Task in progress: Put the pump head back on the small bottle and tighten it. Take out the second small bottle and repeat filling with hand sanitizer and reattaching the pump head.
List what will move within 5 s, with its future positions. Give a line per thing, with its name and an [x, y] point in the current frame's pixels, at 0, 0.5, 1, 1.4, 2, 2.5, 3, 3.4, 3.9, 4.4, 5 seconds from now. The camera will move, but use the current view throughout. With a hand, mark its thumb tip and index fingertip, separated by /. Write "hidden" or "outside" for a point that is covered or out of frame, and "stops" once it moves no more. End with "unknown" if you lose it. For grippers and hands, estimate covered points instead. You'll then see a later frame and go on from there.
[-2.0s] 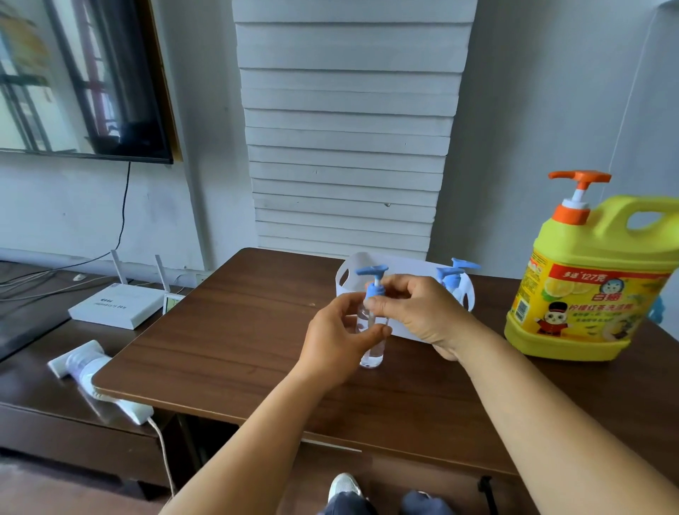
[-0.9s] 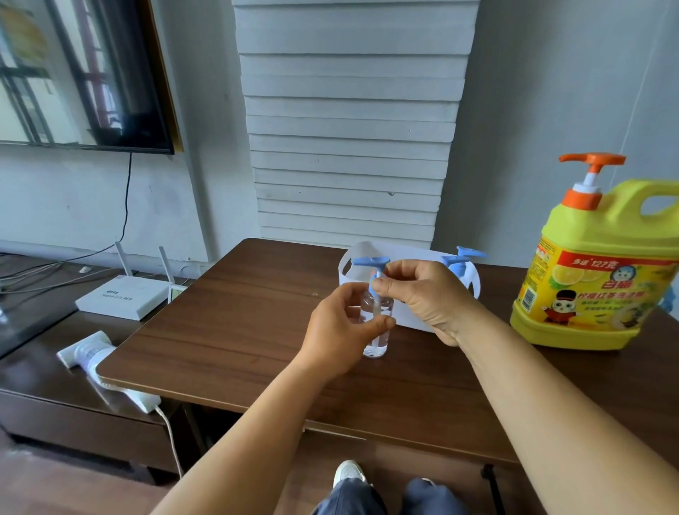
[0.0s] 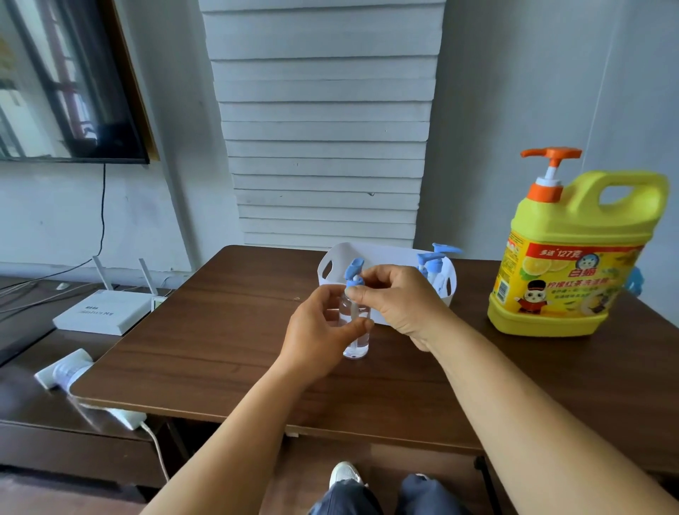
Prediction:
tall clear plastic bottle: [355, 327] [319, 315] [320, 305] [312, 301] stops
blue pump head: [354, 276] [316, 271] [316, 265] stops
small clear plastic bottle: hidden hidden [411, 285] [378, 260] [408, 294] [421, 305] [442, 325] [484, 293] [467, 302] [482, 255] [489, 185]
blue pump head: hidden [424, 257] [417, 263] [391, 235] [408, 241] [414, 256] [396, 208] [427, 336] [411, 357] stops
left hand: [372, 319]/[354, 288] [333, 302]/[318, 281] [337, 292]/[293, 257] [409, 245]/[396, 220] [418, 253]/[425, 249] [416, 264]/[395, 238] [406, 213]/[403, 214] [417, 336]/[415, 340] [448, 317]/[439, 280] [495, 257]/[485, 238] [510, 188]/[497, 170]
right hand: [344, 289]/[347, 284] [412, 252]/[409, 230] [425, 244]/[418, 237] [397, 214]/[401, 205] [395, 295]/[395, 267] [403, 304]/[413, 284] [424, 325]/[436, 319] [474, 286]/[487, 264] [457, 301]/[467, 273] [507, 224]/[483, 237] [555, 134]/[535, 134]

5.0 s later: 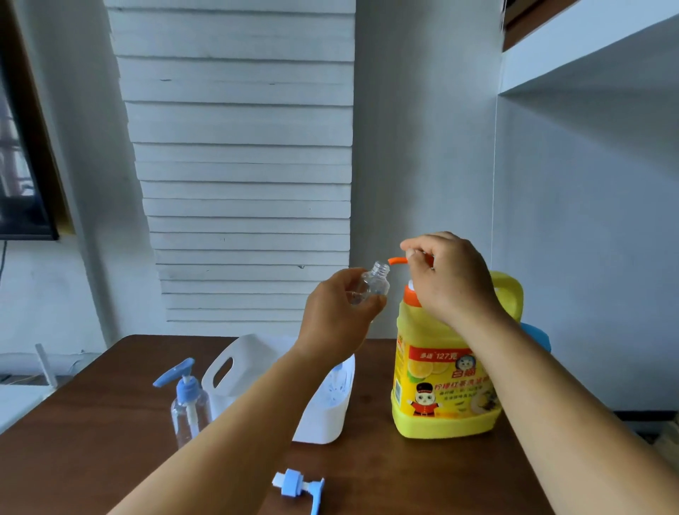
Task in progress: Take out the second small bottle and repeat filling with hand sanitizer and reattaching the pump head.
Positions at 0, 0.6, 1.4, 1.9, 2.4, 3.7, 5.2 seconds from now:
small clear plastic bottle: [366, 288] [373, 278] [370, 284] [371, 285] [371, 285] [373, 274] [373, 273]
left hand: [383, 292]/[374, 272] [389, 281]/[386, 264] [386, 286]/[382, 265] [387, 287]/[383, 267] [386, 288]/[383, 272] [386, 283]/[382, 261] [387, 283]/[382, 270]
right hand: [415, 243]/[402, 240] [406, 249]/[404, 255] [403, 263]/[401, 264] [405, 265]/[403, 269] [404, 265]/[401, 269] [404, 254]/[404, 263] [404, 253]/[405, 260]

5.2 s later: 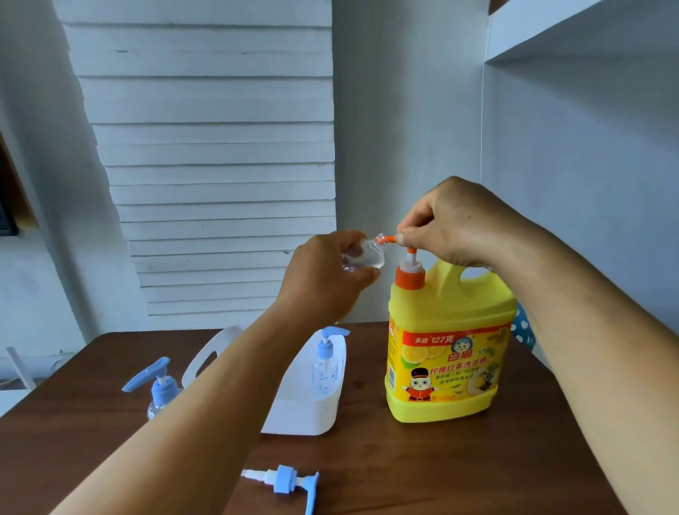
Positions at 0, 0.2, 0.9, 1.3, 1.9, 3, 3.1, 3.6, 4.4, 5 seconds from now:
small clear plastic bottle: [362, 255] [360, 267] [361, 263] [361, 269] [362, 265] [362, 261] [362, 258] [362, 258] [361, 269] [361, 271]
left hand: [377, 265]/[371, 252] [376, 275]/[373, 258] [377, 273]/[373, 260] [377, 278]/[373, 263] [377, 274]/[376, 260] [377, 272]/[376, 255] [378, 268]/[377, 249] [378, 268]/[377, 249] [376, 277]/[375, 258] [378, 282]/[376, 263]
right hand: [394, 231]/[396, 239] [395, 246]/[396, 256] [394, 241]/[393, 248] [391, 250]/[392, 255] [397, 243]/[396, 252] [396, 236]/[395, 241] [396, 234]/[394, 237] [395, 233]/[395, 238] [391, 249]/[392, 249] [391, 252]/[392, 252]

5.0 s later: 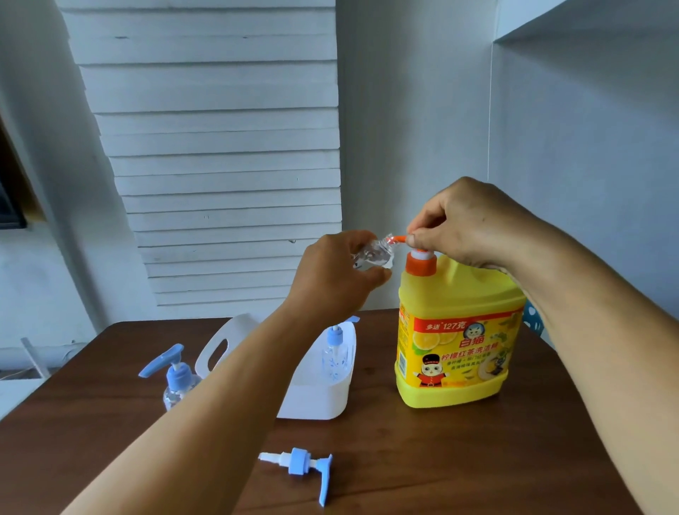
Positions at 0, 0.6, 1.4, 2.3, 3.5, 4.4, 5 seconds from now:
small clear plastic bottle: [371, 256] [371, 254] [372, 244] [381, 261] [298, 330] [241, 463] [244, 461]
blue pump head: [303, 462] [303, 462] [303, 462] [303, 462] [303, 462] [296, 449] [281, 403]
left hand: [389, 267]/[387, 248] [387, 264]/[383, 243] [389, 253]/[382, 230] [397, 258]/[384, 242] [308, 334]/[294, 307] [255, 469]/[239, 424] [256, 466]/[242, 422]
right hand: [402, 236]/[403, 236] [401, 234]/[402, 237] [405, 218]/[404, 221] [404, 214]/[405, 221] [312, 298]/[306, 283] [292, 452]/[291, 436] [282, 409]/[261, 396]

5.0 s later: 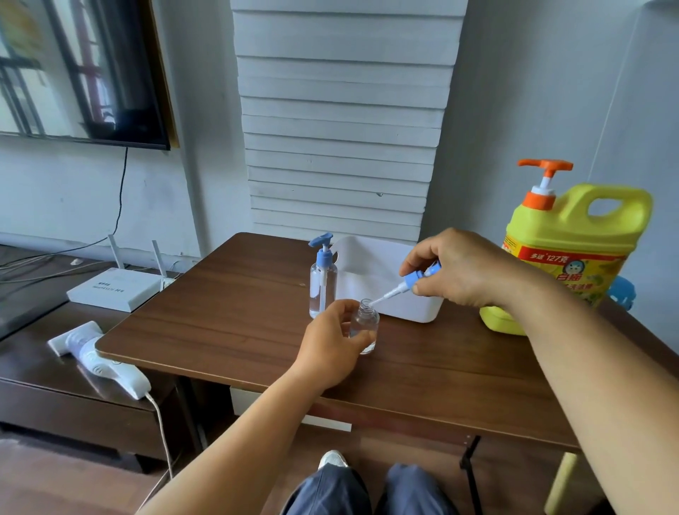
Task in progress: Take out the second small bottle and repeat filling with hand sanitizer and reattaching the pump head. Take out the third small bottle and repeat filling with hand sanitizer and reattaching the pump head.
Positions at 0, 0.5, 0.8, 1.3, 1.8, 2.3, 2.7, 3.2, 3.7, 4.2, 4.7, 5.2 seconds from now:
small clear plastic bottle: [364, 327] [365, 328] [368, 331] [369, 332] [369, 334] [367, 331] [367, 329] [354, 318] [354, 310] stops
blue pump head: [415, 278] [381, 279] [372, 295] [371, 294] [375, 298] [375, 295] [372, 292] [355, 286] [355, 280] stops
small clear plastic bottle: [430, 279] [430, 279] [430, 279] [430, 279] [430, 279] [430, 279] [430, 279] [429, 280] [429, 281] [423, 246] [409, 327] [433, 316]
blue pump head: [438, 256] [438, 256] [438, 256] [438, 256] [438, 256] [438, 256] [438, 256] [438, 256] [435, 260] [442, 211] [417, 272] [437, 264]
left hand: [375, 331]/[363, 303] [374, 330]/[364, 303] [377, 331]/[369, 306] [380, 330]/[372, 304] [379, 332]/[371, 302] [378, 330]/[371, 302] [375, 327]/[370, 303] [364, 304]/[354, 291] [356, 303]/[341, 282] [360, 303]/[337, 285] [420, 274]/[433, 276] [447, 266]/[424, 257]
right hand: [414, 283]/[397, 274] [383, 274]/[363, 273] [363, 310]/[349, 274] [357, 307]/[368, 301] [368, 309]/[374, 303] [358, 306]/[368, 302] [356, 304]/[362, 297] [413, 269]/[410, 254] [452, 253]/[437, 239] [453, 196]/[446, 182] [422, 274]/[420, 253] [410, 314]/[415, 304]

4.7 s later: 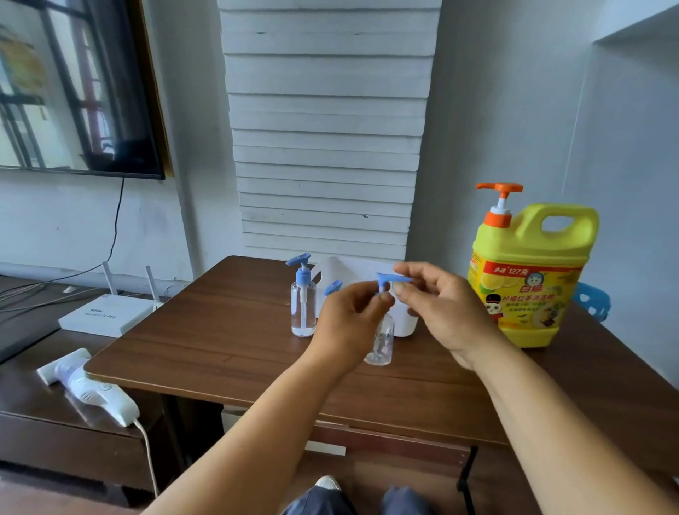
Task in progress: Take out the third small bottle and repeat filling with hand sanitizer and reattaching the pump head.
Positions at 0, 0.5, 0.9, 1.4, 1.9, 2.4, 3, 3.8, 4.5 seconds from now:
small clear plastic bottle: [380, 339] [406, 328] [403, 333] [408, 336] [423, 339] [445, 320] [432, 306] [470, 217] [463, 207]
blue pump head: [386, 287] [405, 279] [400, 286] [410, 290] [388, 254] [410, 337] [406, 343] stops
left hand: [389, 289]/[401, 290] [413, 280]/[394, 274] [408, 296]/[404, 292] [417, 290]/[414, 302] [401, 255]/[393, 256] [404, 335]/[404, 339] [438, 311]/[438, 308] [477, 222]/[475, 210] [474, 212]/[467, 202]
right hand: [391, 288]/[390, 269] [382, 327]/[389, 318] [381, 333]/[389, 323] [387, 338]/[397, 320] [405, 347]/[413, 333] [429, 323]/[440, 309] [436, 292]/[418, 299] [517, 171]/[514, 162] [491, 183]/[487, 191]

